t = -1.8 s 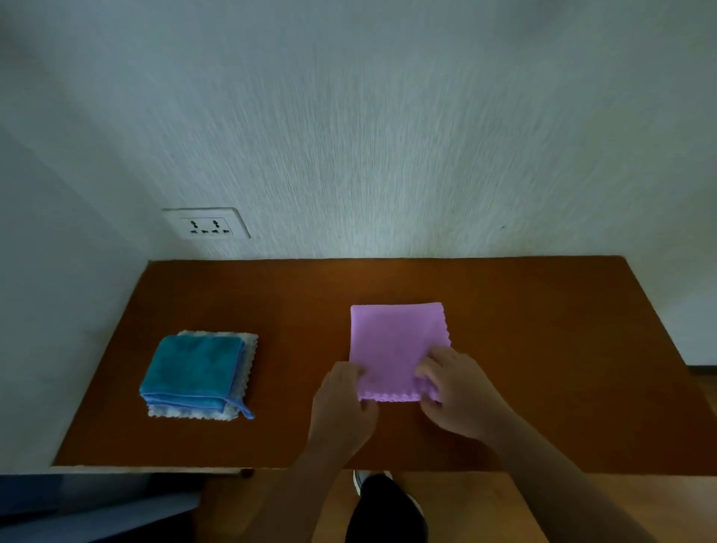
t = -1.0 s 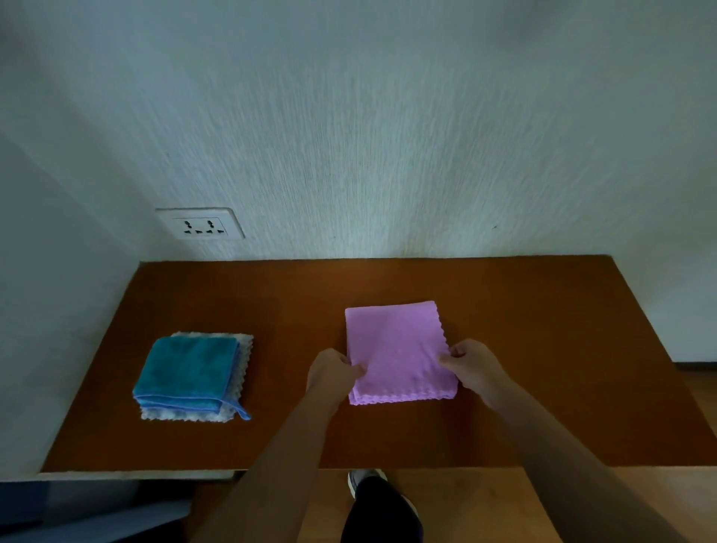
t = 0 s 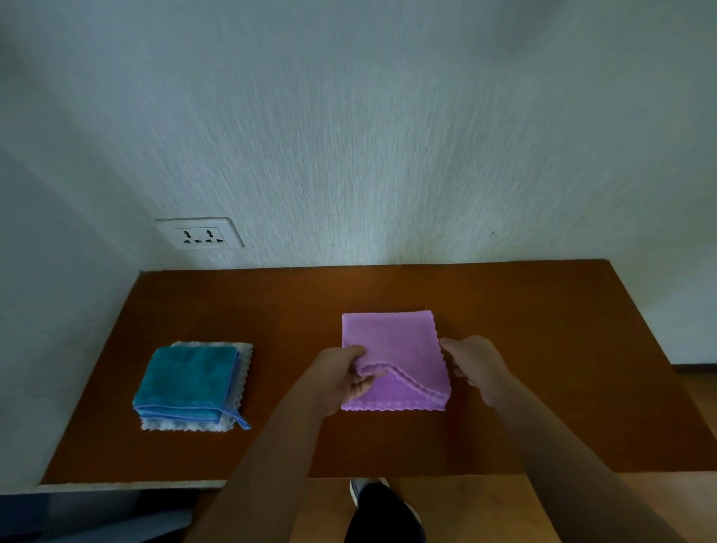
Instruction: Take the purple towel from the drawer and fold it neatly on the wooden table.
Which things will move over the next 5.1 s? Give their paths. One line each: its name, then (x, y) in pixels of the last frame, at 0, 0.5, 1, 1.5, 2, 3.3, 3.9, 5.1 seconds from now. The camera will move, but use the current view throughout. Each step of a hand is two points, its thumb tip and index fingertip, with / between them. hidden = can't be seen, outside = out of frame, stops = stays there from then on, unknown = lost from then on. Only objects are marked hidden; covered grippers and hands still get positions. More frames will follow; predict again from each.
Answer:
left hand: (367, 351)/(373, 353) (364, 346)/(374, 347) (351, 362)/(350, 365) (348, 360)/(329, 345) (373, 360)/(371, 335) (389, 395)/(382, 348) (383, 351)/(361, 332) (371, 336)/(351, 309)
right hand: (441, 341)/(450, 357) (428, 356)/(429, 363) (425, 358)/(432, 359) (420, 361)/(440, 342) (375, 325)/(374, 306) (382, 367)/(392, 334) (395, 342)/(420, 327) (405, 325)/(417, 318)

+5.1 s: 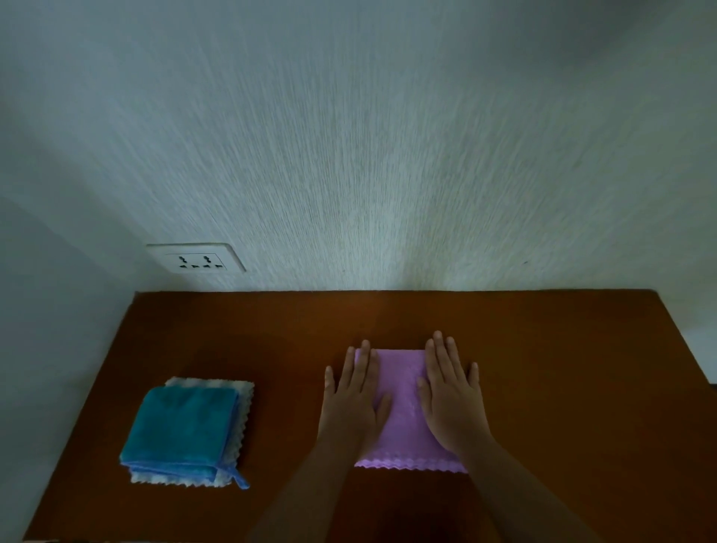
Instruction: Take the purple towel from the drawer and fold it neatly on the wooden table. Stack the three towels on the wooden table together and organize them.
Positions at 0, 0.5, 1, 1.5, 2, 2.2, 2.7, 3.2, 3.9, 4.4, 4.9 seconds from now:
purple towel: (404, 406) (404, 406) (404, 406) (404, 406) (408, 408) (411, 413) (405, 388) (374, 362) stops
left hand: (385, 378)/(363, 343) (406, 412)/(396, 381) (399, 400)/(382, 375) (369, 405)/(355, 367) (368, 390)/(347, 387) (375, 401)/(356, 394) (363, 369)/(354, 366) (326, 360)/(323, 336) (261, 366)/(254, 346) (141, 429)/(115, 422) (166, 421)/(156, 425)
right hand: (424, 365)/(436, 352) (407, 398)/(427, 355) (411, 396)/(427, 378) (436, 400)/(460, 367) (446, 405)/(456, 415) (441, 405)/(459, 402) (437, 375)/(453, 363) (414, 361)/(415, 361) (341, 346)/(345, 330) (221, 421)/(238, 409) (207, 428)/(234, 419)

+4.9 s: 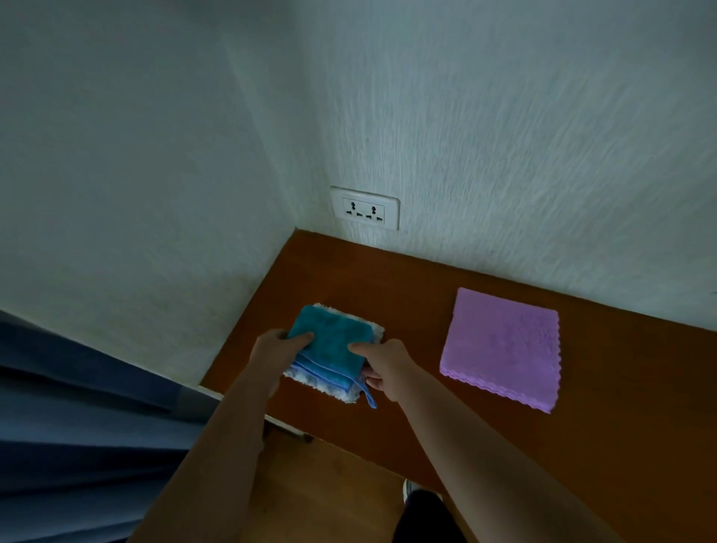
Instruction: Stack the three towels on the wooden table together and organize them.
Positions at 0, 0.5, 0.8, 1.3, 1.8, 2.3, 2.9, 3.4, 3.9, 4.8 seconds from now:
teal towel with blue trim: (330, 344) (340, 322) (351, 289) (359, 275) stops
left hand: (313, 335)/(299, 337) (322, 311)/(309, 314) (323, 284)/(319, 284) (334, 274)/(338, 274) (332, 271)/(328, 281) (330, 280)/(324, 291) (332, 282)/(326, 287) (333, 295)/(341, 262) (347, 295)/(362, 258) (324, 324)/(304, 305)
right hand: (348, 350)/(363, 353) (349, 322)/(367, 324) (372, 298)/(379, 291) (390, 282)/(381, 277) (388, 286)/(390, 292) (383, 281)/(388, 293) (378, 289)/(382, 293) (374, 291)/(392, 254) (370, 299)/(369, 259) (363, 327)/(379, 317)

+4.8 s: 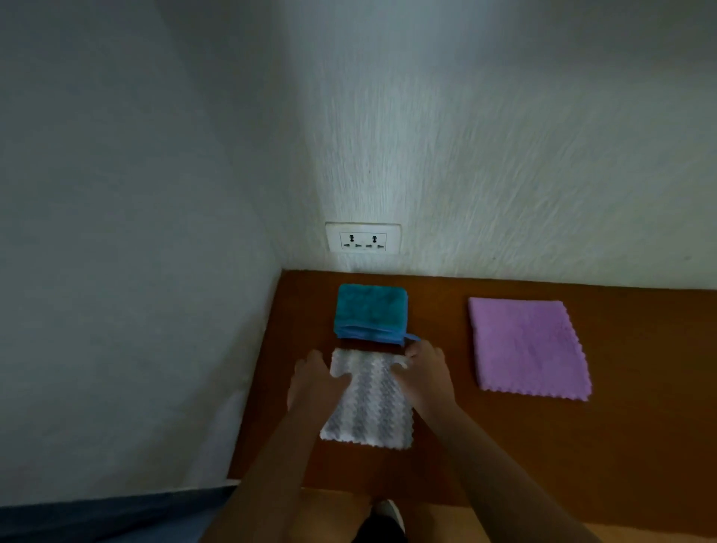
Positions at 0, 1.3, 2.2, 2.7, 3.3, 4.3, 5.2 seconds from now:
gray and white striped towel: (370, 396) (416, 349) (534, 334) (529, 338) (530, 339) (531, 345) (531, 345)
left hand: (349, 369)/(318, 352) (408, 325)/(400, 318) (499, 330)/(489, 317) (495, 334)/(482, 319) (503, 338)/(484, 320) (511, 335)/(477, 337) (346, 307)/(334, 309)
right hand: (394, 362)/(404, 347) (440, 332)/(440, 339) (557, 325)/(559, 330) (550, 333)/(558, 339) (558, 329)/(558, 333) (539, 333)/(552, 301) (400, 317)/(403, 317)

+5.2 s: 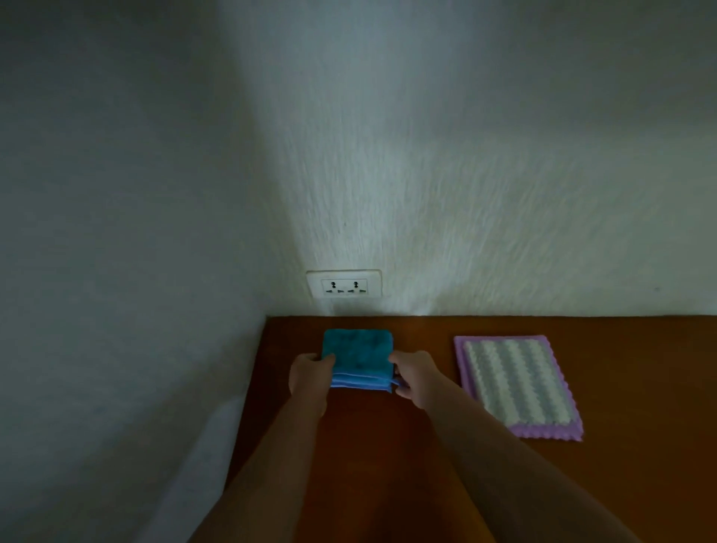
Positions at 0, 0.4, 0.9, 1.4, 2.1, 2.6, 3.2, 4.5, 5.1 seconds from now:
purple towel: (514, 385) (514, 385) (514, 385) (514, 385) (514, 385) (514, 385) (514, 385) (517, 389) (585, 417)
teal towel with blue trim: (360, 357) (360, 360) (393, 344) (503, 346) (522, 369) (524, 373) (524, 373) (521, 372) (587, 399)
gray and white striped towel: (515, 381) (515, 381) (515, 381) (515, 381) (515, 381) (515, 381) (515, 381) (523, 390) (599, 421)
left hand: (331, 355)/(320, 356) (341, 358)/(331, 363) (363, 341)/(363, 338) (474, 347)/(458, 321) (504, 381)/(478, 335) (512, 357)/(500, 346) (516, 381)/(498, 358) (504, 371)/(475, 380) (571, 406)/(556, 408)
right hand: (386, 362)/(389, 361) (377, 358)/(385, 365) (410, 347)/(413, 343) (528, 346)/(525, 345) (547, 368)/(551, 357) (530, 337)/(528, 304) (537, 378)/(551, 341) (561, 378)/(561, 391) (637, 416)/(628, 419)

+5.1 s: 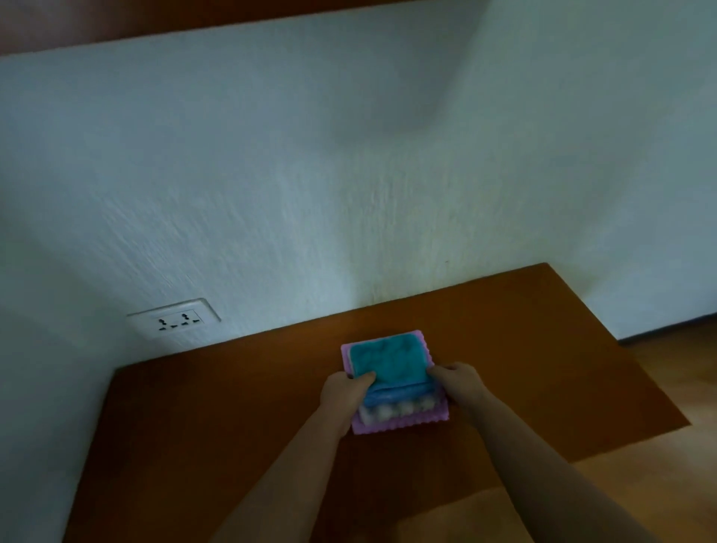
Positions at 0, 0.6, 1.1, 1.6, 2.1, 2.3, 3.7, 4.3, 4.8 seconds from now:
purple towel: (393, 382) (495, 376) (504, 353) (536, 311) (538, 296) (541, 294) (550, 289) stops
teal towel with blue trim: (392, 366) (493, 361) (500, 340) (531, 298) (532, 285) (535, 284) (540, 282) (550, 277) (550, 277)
gray and white striped towel: (394, 382) (491, 377) (497, 356) (531, 314) (532, 300) (536, 298) (544, 293) (555, 287) (555, 287)
left hand: (377, 375)/(372, 380) (480, 370)/(463, 377) (488, 348)/(468, 350) (519, 306)/(508, 312) (518, 292)/(501, 300) (521, 291)/(505, 299) (501, 275)/(503, 289) (518, 267)/(520, 278) (531, 270)/(504, 257)
right hand: (430, 369)/(433, 373) (524, 358)/(530, 365) (528, 343)/(532, 349) (560, 295)/(555, 301) (561, 280)/(557, 285) (565, 277)/(560, 282) (577, 260)/(570, 276) (578, 253)/(564, 269) (576, 239)/(557, 244)

